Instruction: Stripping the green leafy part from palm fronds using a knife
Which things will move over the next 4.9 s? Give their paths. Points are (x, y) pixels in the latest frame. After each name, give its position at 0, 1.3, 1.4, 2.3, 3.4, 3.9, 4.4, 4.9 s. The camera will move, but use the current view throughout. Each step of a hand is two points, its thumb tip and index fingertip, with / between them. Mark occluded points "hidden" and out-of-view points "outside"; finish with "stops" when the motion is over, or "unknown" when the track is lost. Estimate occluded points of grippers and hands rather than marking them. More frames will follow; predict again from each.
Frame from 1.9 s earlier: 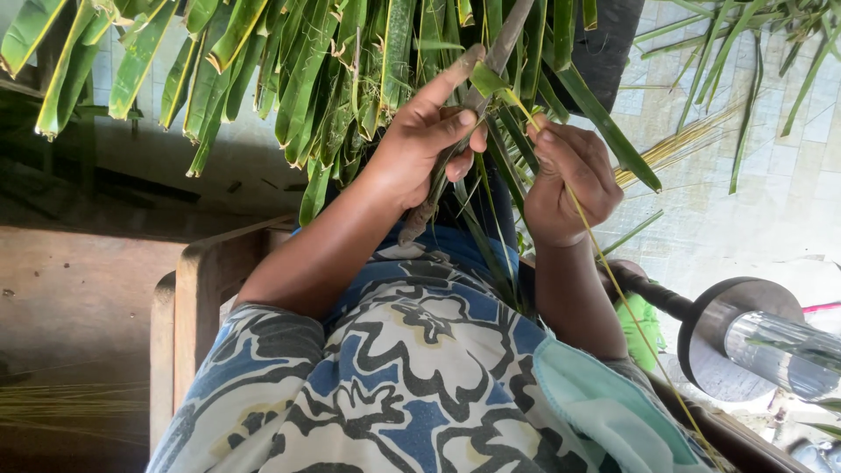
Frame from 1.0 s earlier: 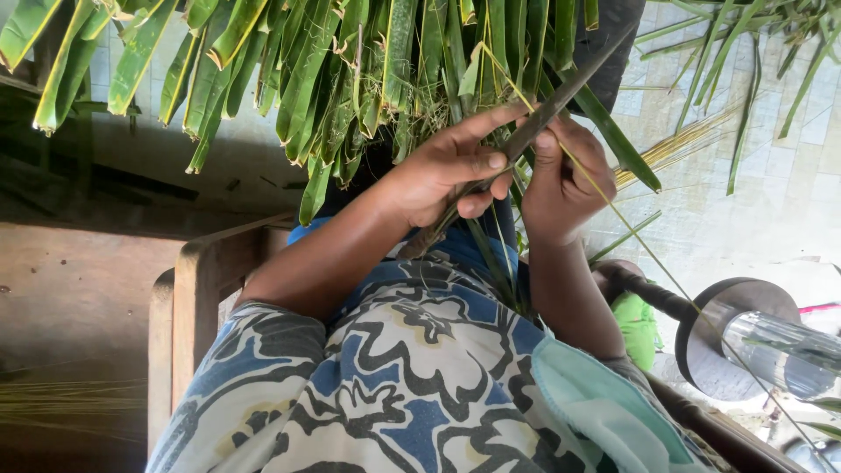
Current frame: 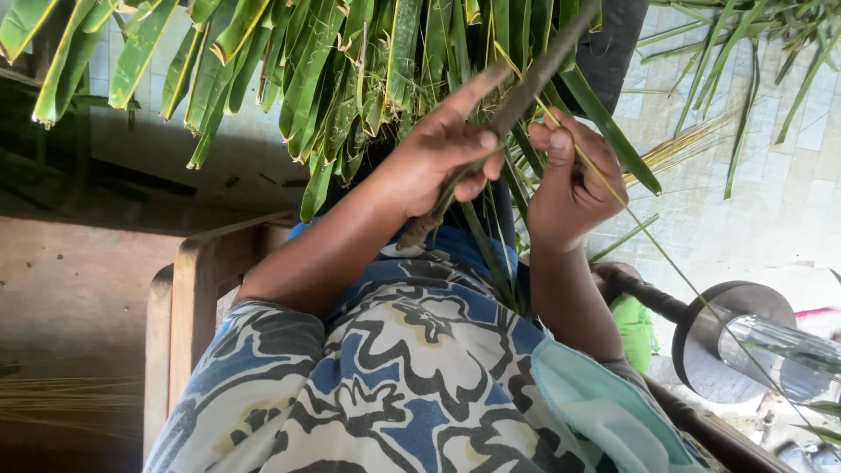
long knife: (502, 122) (507, 123) (505, 123) (423, 96) (503, 131) (484, 105) (503, 131) (436, 91)
thin yellow palm leaf midrib: (631, 214) (604, 228) (599, 241) (490, 115) (526, 167) stops
left hand: (488, 144)/(505, 68) (484, 145)/(511, 96) (482, 143)/(509, 98) (431, 80)/(435, 48) (484, 154)/(508, 97) (470, 129)/(485, 83) (490, 153)/(509, 133) (447, 91)/(462, 47)
right hand: (561, 133)/(565, 119) (540, 134)/(538, 125) (535, 136)/(533, 130) (460, 203)/(435, 183) (516, 136)/(501, 148) (512, 139)/(493, 140) (511, 139)/(492, 117) (514, 138)/(497, 132)

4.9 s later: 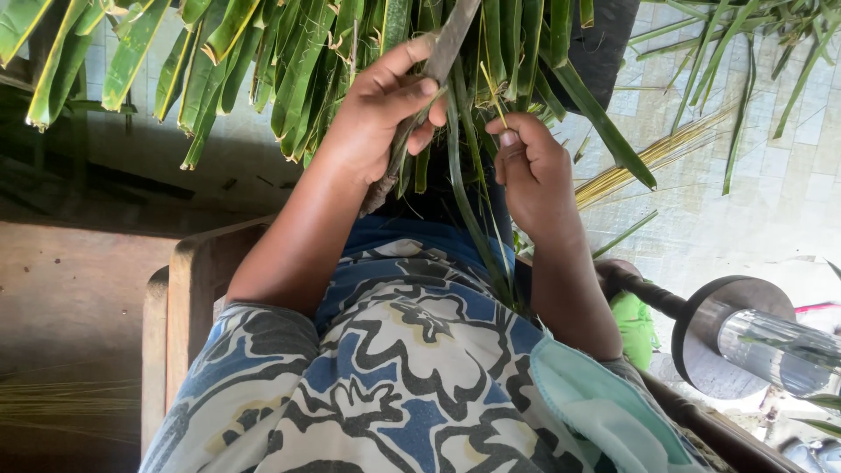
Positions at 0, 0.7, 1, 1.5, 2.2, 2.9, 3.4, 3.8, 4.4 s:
long knife: (427, 89) (466, 106) (448, 99) (482, 128) (432, 96) (472, 115) (404, 99) (490, 146) (450, 111)
thin yellow palm leaf midrib: (518, 160) (511, 157) (509, 151) (504, 154) (497, 152) (505, 150) stops
left hand: (438, 89)/(452, 45) (461, 122)/(468, 83) (447, 108)/(460, 82) (473, 142)/(491, 96) (436, 103)/(439, 48) (457, 133)/(475, 93) (407, 74)/(412, 31) (476, 162)/(500, 123) (445, 123)/(462, 85)
right hand: (507, 135)/(490, 129) (501, 141)/(484, 133) (505, 140)/(491, 123) (506, 144)/(487, 119) (491, 146)/(477, 127) (499, 143)/(487, 129) (500, 146)/(484, 128) (507, 139)/(501, 147) (497, 138)/(489, 128)

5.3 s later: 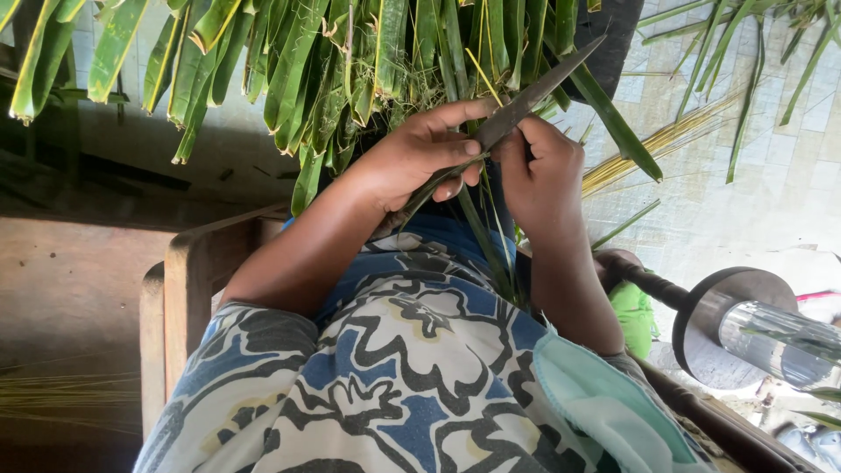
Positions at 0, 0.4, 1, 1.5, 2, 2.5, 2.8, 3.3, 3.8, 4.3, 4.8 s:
long knife: (489, 135) (467, 109) (499, 132) (442, 96) (447, 95) (470, 110) (465, 101) (454, 92) (422, 87) (469, 103) (413, 84)
thin yellow palm leaf midrib: (518, 138) (511, 137) (518, 134) (505, 131) (505, 129) (507, 129) (507, 129) (508, 128) (526, 126) (529, 128) (525, 122)
left hand: (475, 149)/(499, 103) (454, 124)/(471, 79) (484, 152)/(504, 99) (443, 106)/(448, 47) (442, 108)/(451, 56) (462, 135)/(476, 75) (451, 129)/(462, 67) (447, 112)/(452, 48) (424, 93)/(429, 37) (465, 126)/(476, 66) (417, 87)/(417, 20)
right hand: (517, 126)/(494, 135) (504, 130)/(487, 121) (515, 122)/(503, 126) (502, 130)/(494, 119) (502, 127)/(499, 113) (503, 128)/(495, 116) (501, 126)/(495, 115) (501, 132)/(498, 112) (514, 125)/(516, 103) stops

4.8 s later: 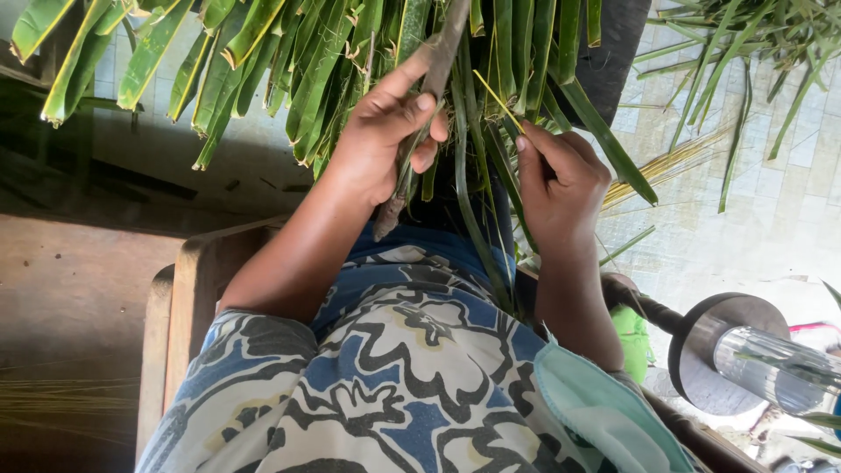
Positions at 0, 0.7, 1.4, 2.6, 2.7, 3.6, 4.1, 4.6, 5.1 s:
long knife: (427, 102) (407, 97) (492, 132) (461, 114) (450, 112) (486, 152) (474, 125) (486, 133) (449, 101)
thin yellow palm leaf midrib: (531, 142) (529, 135) (526, 133) (553, 108) (557, 107) (584, 137) (580, 74) (456, 62) (448, 64)
left hand: (431, 105)/(434, 45) (413, 85)/(410, 33) (475, 157)/(492, 100) (461, 129)/(464, 92) (453, 115)/(463, 87) (483, 167)/(492, 162) (470, 138)/(484, 104) (476, 149)/(490, 102) (446, 122)/(456, 66)
right hand: (525, 139)/(528, 123) (540, 144)/(534, 137) (534, 139)/(524, 131) (569, 129)/(563, 113) (585, 127)/(573, 114) (652, 116)/(719, 115) (553, 129)/(553, 107) (524, 141)/(521, 134) (536, 143)/(530, 135)

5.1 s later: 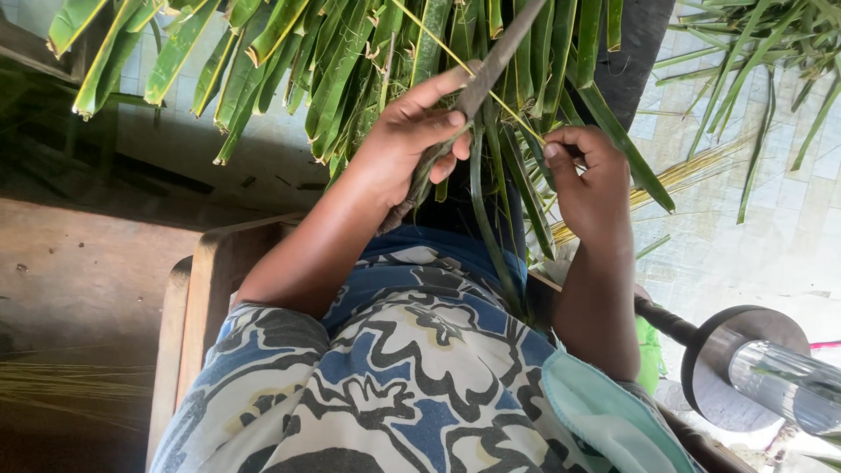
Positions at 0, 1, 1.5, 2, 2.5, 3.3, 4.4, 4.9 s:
long knife: (465, 105) (505, 130) (501, 135) (476, 111) (417, 88) (508, 123) (503, 132) (494, 123)
thin yellow palm leaf midrib: (465, 68) (473, 65) (473, 63) (470, 70) (473, 69) (496, 77) (493, 71) (493, 71)
left hand: (461, 126)/(473, 71) (490, 149)/(506, 104) (489, 151)/(504, 108) (469, 128)/(477, 79) (421, 86)/(412, 26) (502, 141)/(521, 99) (492, 145)/(512, 99) (487, 141)/(503, 90)
right hand: (551, 148)/(545, 141) (544, 146)/(530, 149) (531, 156)/(526, 143) (553, 151)/(545, 151) (576, 152)/(565, 157) (556, 155)/(544, 145) (555, 144)/(559, 133) (556, 146)/(565, 131)

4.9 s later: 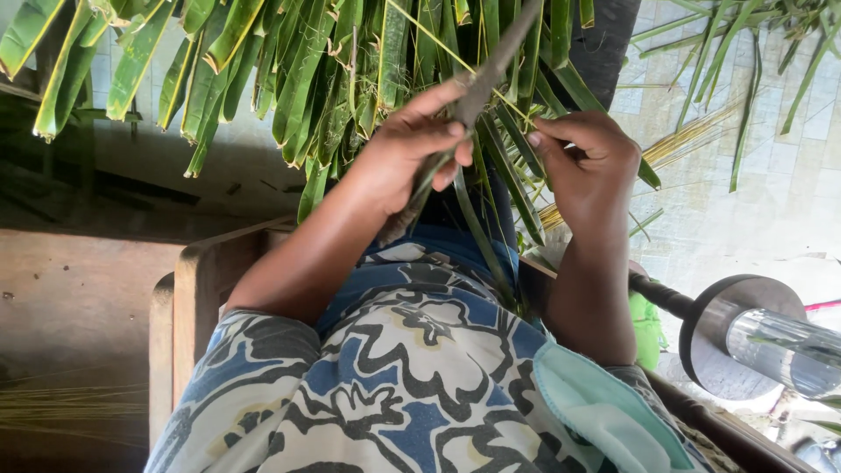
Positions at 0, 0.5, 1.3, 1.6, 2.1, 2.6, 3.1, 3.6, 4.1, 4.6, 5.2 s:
long knife: (465, 116) (491, 139) (474, 119) (449, 103) (475, 121) (471, 113) (439, 98) (450, 101) (419, 87) (380, 81) (445, 103)
thin yellow palm leaf midrib: (460, 62) (471, 64) (461, 54) (453, 64) (464, 58) (461, 55) (453, 64) (463, 66) (455, 68) (472, 79) (480, 88)
left hand: (460, 135)/(470, 82) (480, 158)/(493, 106) (465, 137)/(478, 87) (445, 124)/(450, 68) (468, 139)/(480, 91) (465, 136)/(477, 85) (438, 107)/(443, 56) (448, 117)/(456, 62) (419, 98)/(422, 39) (383, 67)/(371, 7) (442, 117)/(447, 55)
right hand: (532, 134)/(538, 119) (523, 135)/(523, 128) (519, 146)/(507, 142) (528, 163)/(518, 159) (512, 147)/(506, 146) (515, 149)/(509, 147) (543, 157)/(531, 154) (529, 154)/(528, 148) (543, 155)/(543, 147) (557, 147)/(552, 140) (549, 142)/(549, 133)

